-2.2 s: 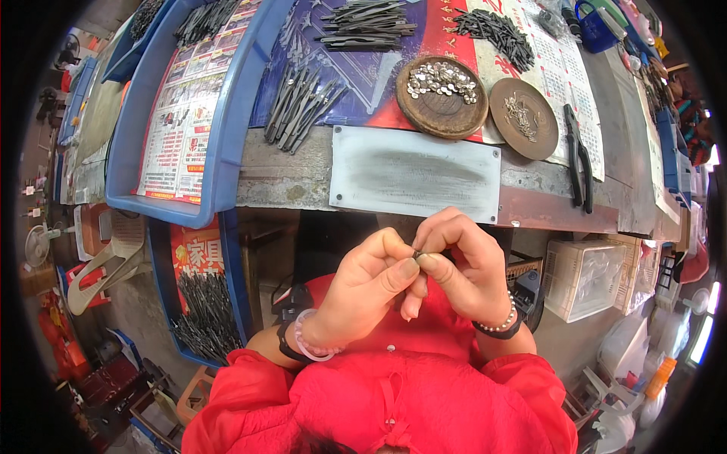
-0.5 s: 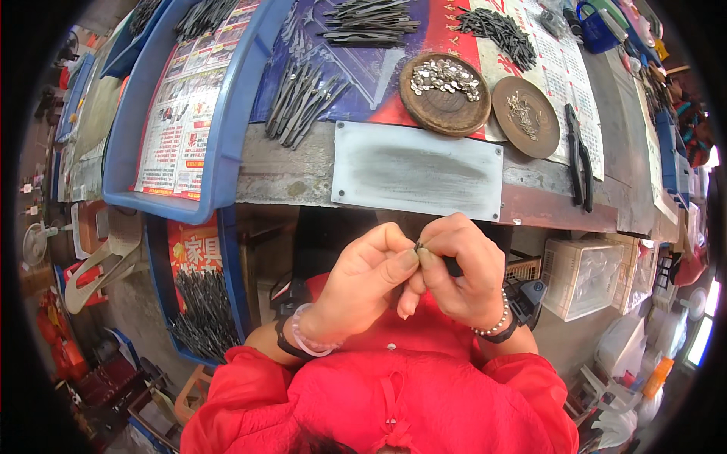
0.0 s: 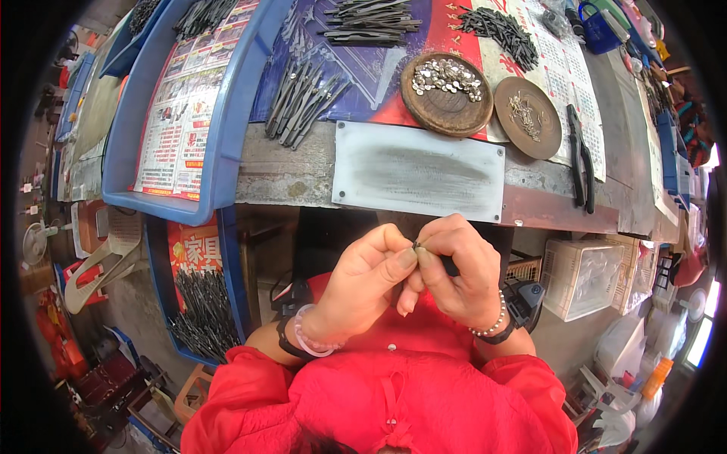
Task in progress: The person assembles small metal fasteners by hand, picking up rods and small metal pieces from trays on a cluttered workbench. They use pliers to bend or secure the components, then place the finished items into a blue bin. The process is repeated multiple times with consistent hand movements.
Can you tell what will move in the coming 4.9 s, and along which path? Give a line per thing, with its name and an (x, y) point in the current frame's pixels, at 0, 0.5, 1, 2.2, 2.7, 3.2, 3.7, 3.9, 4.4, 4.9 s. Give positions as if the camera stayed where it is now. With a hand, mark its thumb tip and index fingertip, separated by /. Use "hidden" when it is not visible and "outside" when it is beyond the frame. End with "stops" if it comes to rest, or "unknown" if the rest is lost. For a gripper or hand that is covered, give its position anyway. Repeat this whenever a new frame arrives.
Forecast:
long black rod: (415, 247) (412, 248) (408, 251) (422, 257) (428, 253) (425, 260) (438, 284) (437, 273) (431, 268) (425, 276)
left hand: (406, 249)/(405, 257) (401, 251)/(403, 258) (397, 255)/(400, 259) (411, 257)/(412, 262) (417, 255)/(420, 260) (415, 266)/(415, 266) (428, 290)/(426, 290) (426, 277)/(437, 272) (423, 278)/(437, 265) (415, 286)/(427, 277)
right hand: (422, 251)/(428, 247) (417, 251)/(426, 251) (415, 255)/(420, 254) (429, 258)/(435, 254) (433, 254)/(443, 253) (427, 266)/(435, 260) (441, 291)/(445, 274) (445, 278)/(443, 259) (529, 196)/(523, 196) (537, 67)/(535, 66)

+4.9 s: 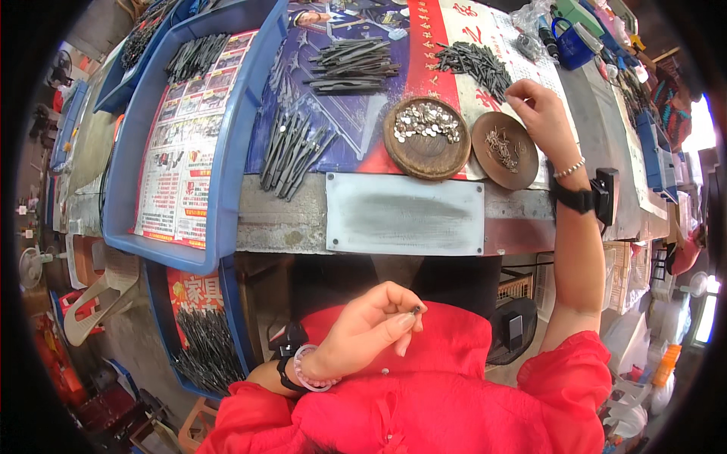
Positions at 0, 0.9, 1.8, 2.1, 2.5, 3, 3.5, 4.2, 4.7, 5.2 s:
long black rod: (416, 310) (414, 297) (421, 305) (429, 316) (432, 322) (431, 324) (431, 331) (433, 327) (436, 327) (408, 295)
short black end piece: hidden hidden (473, 180) (443, 286) (446, 316) (439, 321) (438, 330) (445, 324) (444, 324) (420, 289)
left hand: (407, 319)/(418, 310) (406, 305)/(418, 295) (412, 313)/(423, 305) (421, 322)/(431, 315) (423, 328)/(434, 321) (425, 330)/(432, 324) (428, 336)/(434, 332) (429, 335)/(440, 326) (432, 336)/(443, 324) (405, 304)/(408, 293)
right hand: (512, 98)/(511, 96) (497, 104)/(499, 102) (483, 191)/(478, 175) (449, 295)/(449, 281) (454, 322)/(450, 310) (455, 323)/(448, 314) (453, 333)/(447, 322) (443, 315)/(455, 325) (441, 313)/(445, 324) (562, 190)/(578, 178)

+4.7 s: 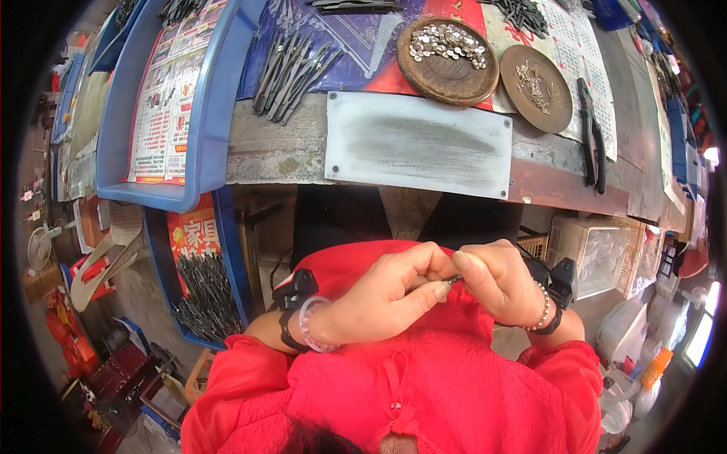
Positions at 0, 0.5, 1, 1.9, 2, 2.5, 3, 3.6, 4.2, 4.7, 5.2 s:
long black rod: (448, 280) (418, 238) (282, 156) (336, 129) (341, 131) (335, 129) (318, 120) (378, 188) (388, 199) (401, 200) (394, 196)
short black end piece: (458, 277) (434, 231) (279, 146) (350, 122) (354, 126) (336, 115) (320, 105) (384, 172) (394, 185) (411, 187) (403, 181)
black pliers: (592, 131) (592, 131) (604, 130) (323, 114) (337, 105) (347, 121) (602, 114) (604, 113) (608, 131) stops
left hand: (442, 290)/(456, 277) (414, 248)/(418, 235) (291, 167)/(287, 153) (335, 136)/(337, 124) (336, 136)/(338, 126) (333, 135)/(337, 126) (317, 138)/(324, 125) (369, 201)/(377, 190) (377, 217)/(386, 201) (389, 216)/(402, 206) (388, 210)/(395, 196)
right hand: (455, 263)/(458, 277) (597, 145)/(612, 138) (607, 145)/(600, 155) (417, 161)/(425, 129) (415, 168)/(422, 136) (415, 173)/(419, 144) (586, 139)/(598, 145) (586, 124)/(594, 118) (472, 80)/(467, 75) (463, 112)/(465, 100) (450, 208)/(456, 197)

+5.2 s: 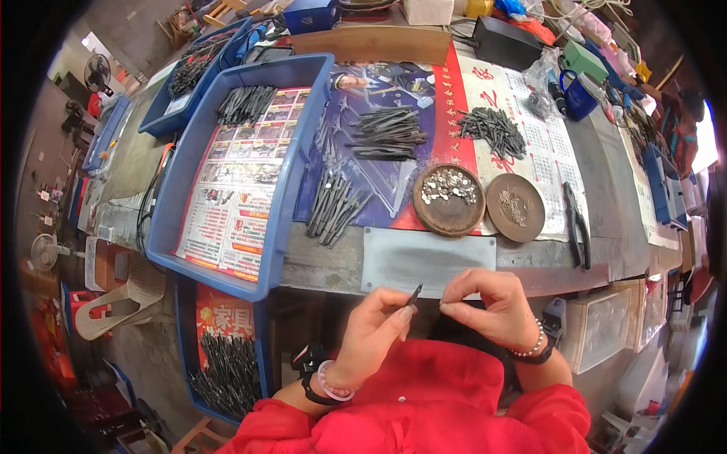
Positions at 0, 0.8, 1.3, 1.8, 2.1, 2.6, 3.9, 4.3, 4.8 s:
long black rod: (410, 302) (434, 314) (434, 315) (429, 313) (433, 308) (442, 318) (436, 338) (448, 340) (440, 338)
short black end piece: (417, 292) (445, 300) (443, 301) (436, 301) (440, 297) (450, 309) (446, 328) (462, 331) (453, 329)
small silver metal cap: (442, 304) (431, 322) (438, 316) (433, 313) hidden hidden (439, 340) (452, 343) (445, 338)
left hand: (406, 312)/(411, 302) (428, 325)/(439, 304) (426, 328)/(435, 313) (424, 323)/(428, 310) (428, 323)/(429, 306) (431, 336)/(437, 319) (430, 351)/(428, 342) (440, 355)/(441, 345) (433, 348)/(439, 331)
right hand: (449, 308)/(453, 300) (436, 324)/(447, 323) (438, 316)/(448, 307) (427, 315)/(435, 308) (428, 309)/(437, 309) (427, 323)/(433, 316) (494, 313)/(472, 309) (462, 312)/(483, 290) (466, 325)/(456, 323)

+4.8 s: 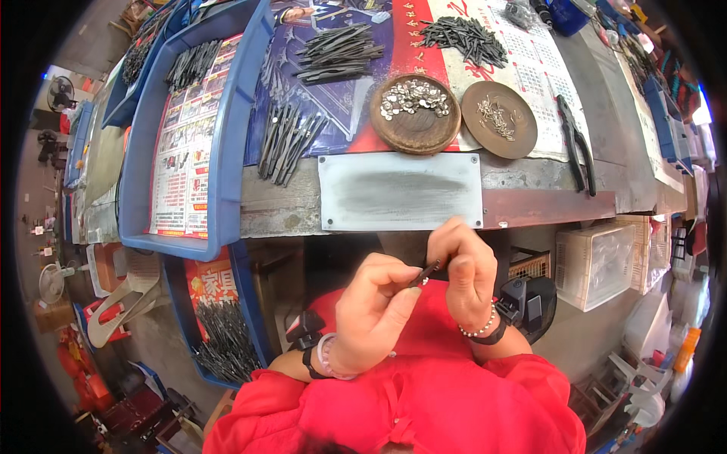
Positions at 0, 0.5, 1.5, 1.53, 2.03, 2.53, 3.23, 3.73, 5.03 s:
long black rod: (418, 280) (423, 284) (409, 290) (409, 285) (399, 290) (413, 289) (414, 285) (409, 283) (341, 226)
short black end piece: (432, 269) (438, 273) (429, 277) (427, 275) (430, 271) (440, 279) (433, 272) (429, 277) (360, 217)
left hand: (412, 293)/(414, 272) (413, 294)/(413, 287) (411, 298)/(405, 291) (410, 298)/(404, 289) (408, 296)/(407, 282) (409, 300)/(412, 292) (406, 292)/(408, 280) (395, 293)/(401, 284) (340, 232)/(342, 222)
right hand: (445, 264)/(437, 261) (451, 237)/(476, 209) (419, 269)/(426, 275) (425, 266)/(430, 271) (395, 297)/(413, 297) (497, 255)/(448, 284) (414, 284)/(402, 296) (478, 263)/(427, 292) (421, 271)/(411, 300)

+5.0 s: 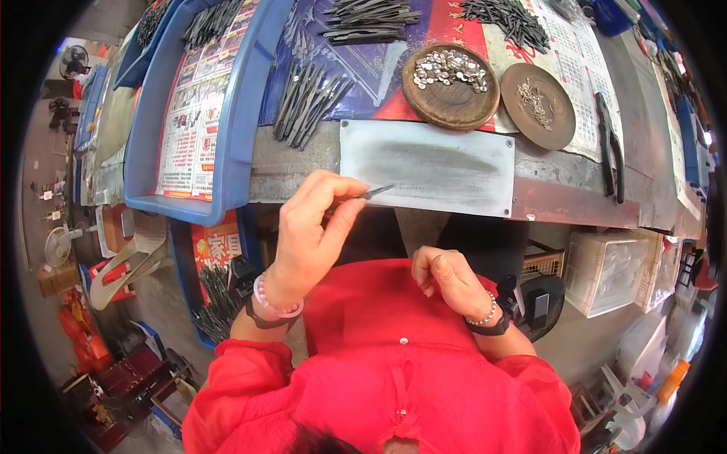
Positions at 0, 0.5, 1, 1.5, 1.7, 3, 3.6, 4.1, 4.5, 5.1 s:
long black rod: (359, 197) (360, 183) (363, 185) (370, 187) (369, 186) (420, 254) (441, 272) (449, 253) (436, 257) (442, 262)
short black end piece: (382, 190) (372, 181) (376, 185) (383, 186) (380, 187) (430, 241) (455, 258) (457, 244) (446, 242) (454, 246)
left hand: (357, 204)/(361, 193) (348, 192)/(356, 184) (361, 190)/(362, 187) (359, 196)/(371, 185) (357, 193)/(365, 186) (416, 269)/(426, 245) (436, 281)/(446, 257) (436, 273)/(442, 252) (430, 271)/(429, 257) (433, 272)/(436, 260)
right hand: (440, 256)/(425, 284) (436, 263)/(427, 282) (427, 261)/(434, 274) (420, 286)/(435, 285) (423, 281)/(438, 280) (420, 262)/(431, 256) (442, 259)/(451, 265) (440, 246)/(448, 251) (484, 236)/(448, 256) (449, 241)/(448, 250)

